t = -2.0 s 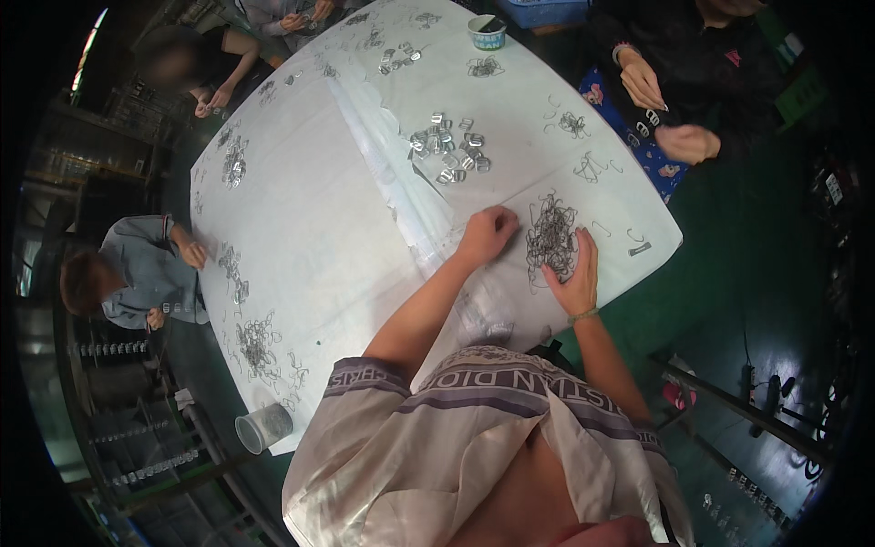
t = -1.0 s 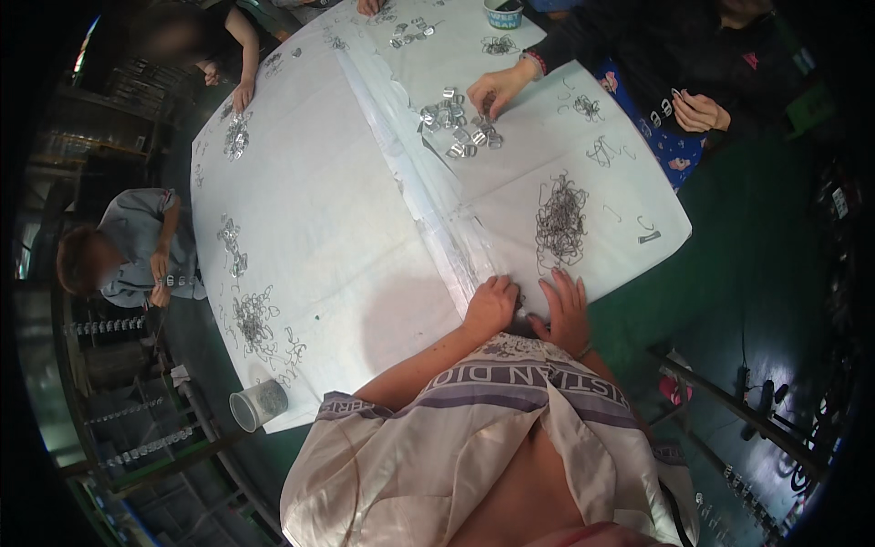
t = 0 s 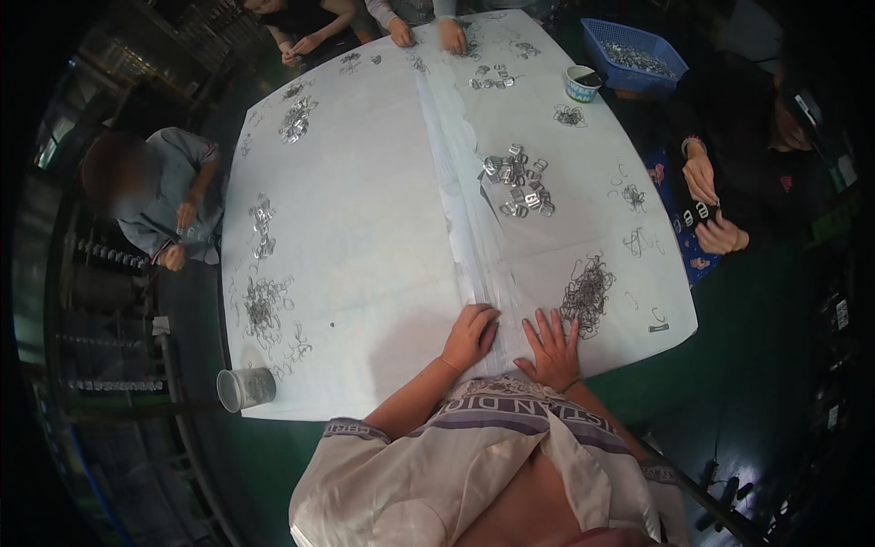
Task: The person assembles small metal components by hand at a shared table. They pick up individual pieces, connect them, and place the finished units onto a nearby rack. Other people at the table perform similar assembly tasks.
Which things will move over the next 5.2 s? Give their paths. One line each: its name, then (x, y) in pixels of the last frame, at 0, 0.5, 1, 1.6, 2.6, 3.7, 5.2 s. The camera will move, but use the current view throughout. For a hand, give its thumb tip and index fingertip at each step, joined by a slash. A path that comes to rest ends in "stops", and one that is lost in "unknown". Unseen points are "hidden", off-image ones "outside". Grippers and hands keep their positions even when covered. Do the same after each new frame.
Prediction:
left hand: (497, 327)/(500, 313) (497, 326)/(498, 313) (494, 323)/(497, 313) (496, 324)/(500, 315) (501, 328)/(506, 322) (498, 321)/(504, 314) (487, 412)/(495, 407)
right hand: (516, 361)/(529, 323) (526, 345)/(540, 306) (536, 328)/(555, 293) (519, 381)/(530, 362) (503, 415)/(515, 414) (528, 432)/(528, 429) (534, 457)/(532, 453)

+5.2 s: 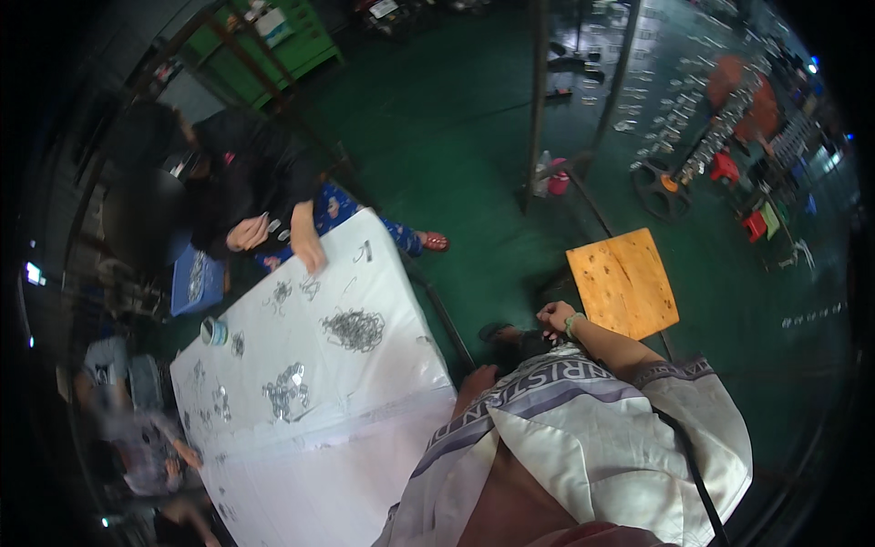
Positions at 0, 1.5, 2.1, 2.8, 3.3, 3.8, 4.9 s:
pile of silver metal buckles: (287, 392) (287, 392) (287, 392) (287, 392) (287, 392) (284, 396) (284, 349)
left hand: (502, 381)/(498, 373) (463, 330)/(464, 335) (450, 325)/(449, 329) (491, 330)/(492, 337) (439, 336)/(438, 339) (318, 361)/(285, 393) (277, 361)/(265, 368)
right hand: (541, 317)/(540, 319) (508, 290)/(498, 280) (510, 255)/(508, 259) (426, 200)/(430, 205) (368, 226)/(373, 217) (377, 271)/(374, 241) (384, 254)/(377, 231)

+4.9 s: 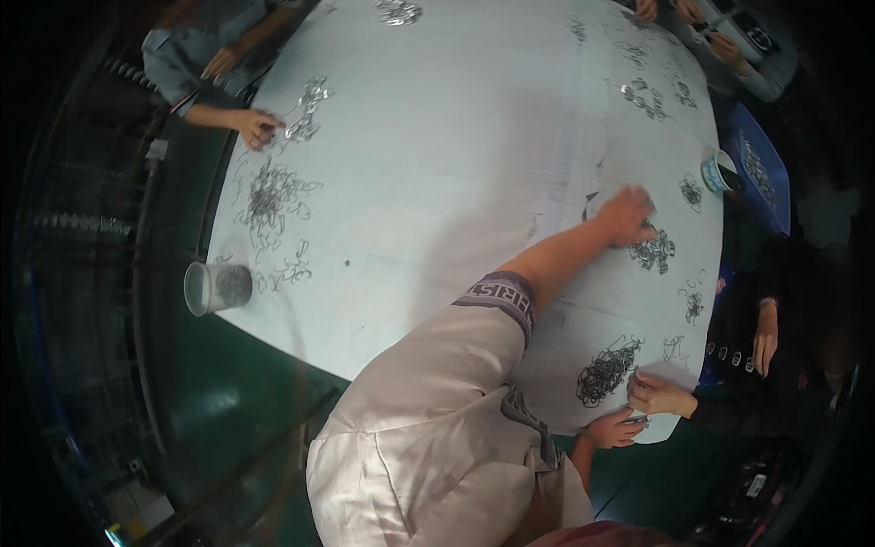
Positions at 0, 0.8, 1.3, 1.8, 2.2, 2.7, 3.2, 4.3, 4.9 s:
pile of thin wire hooks: (272, 200) (272, 200) (272, 200) (268, 201) (266, 200) (266, 190) (267, 178) (263, 164) (274, 164)
left hand: (649, 233)/(651, 203) (359, 254)/(328, 231) (295, 258)/(263, 258) (305, 203)/(305, 201) (288, 266)/(278, 262) (323, 180)/(289, 166) (289, 184)/(255, 183) (291, 143)/(287, 144) (321, 134)/(299, 121)
right hand: (628, 407)/(646, 417) (636, 389)/(655, 394) (665, 363)/(682, 366) (644, 383)/(661, 386) (641, 387)/(658, 390) (641, 405)/(656, 409) (614, 432)/(629, 437) (548, 459)/(559, 455) (548, 464)/(559, 467)

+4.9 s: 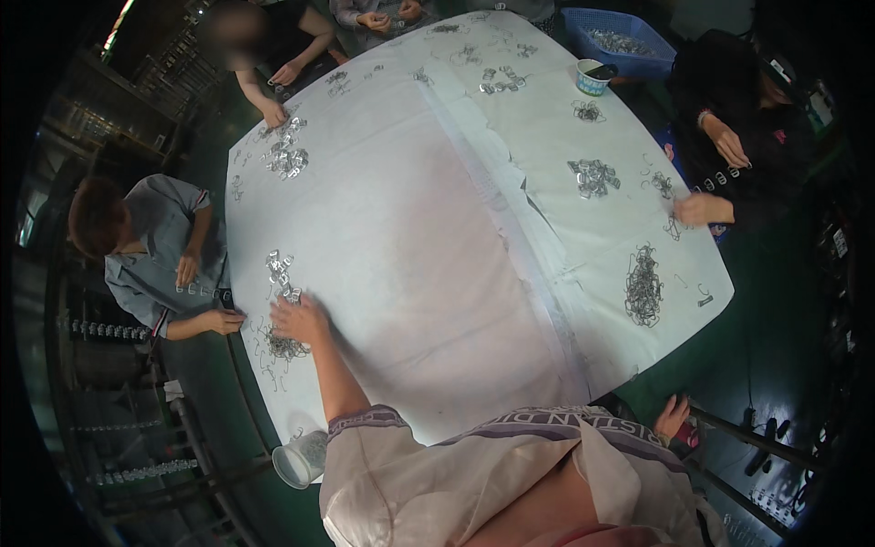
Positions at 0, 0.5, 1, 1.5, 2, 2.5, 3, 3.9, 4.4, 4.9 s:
left hand: (305, 295)/(282, 296) (524, 201)/(496, 178) (605, 279)/(595, 250) (618, 403)/(622, 392) (668, 378)/(666, 371) (767, 337)/(760, 335) (714, 306)/(705, 303) (774, 222)/(771, 221) (763, 209)/(757, 213) (746, 127)/(742, 130)
right hand: (670, 397)/(681, 391) (632, 330)/(662, 313) (642, 356)/(674, 338) (636, 419)/(623, 424) (688, 385)/(678, 388) (687, 400)/(677, 404) (735, 376)/(726, 381) (790, 295)/(785, 301) (800, 180)/(799, 184) (766, 157)/(765, 160)

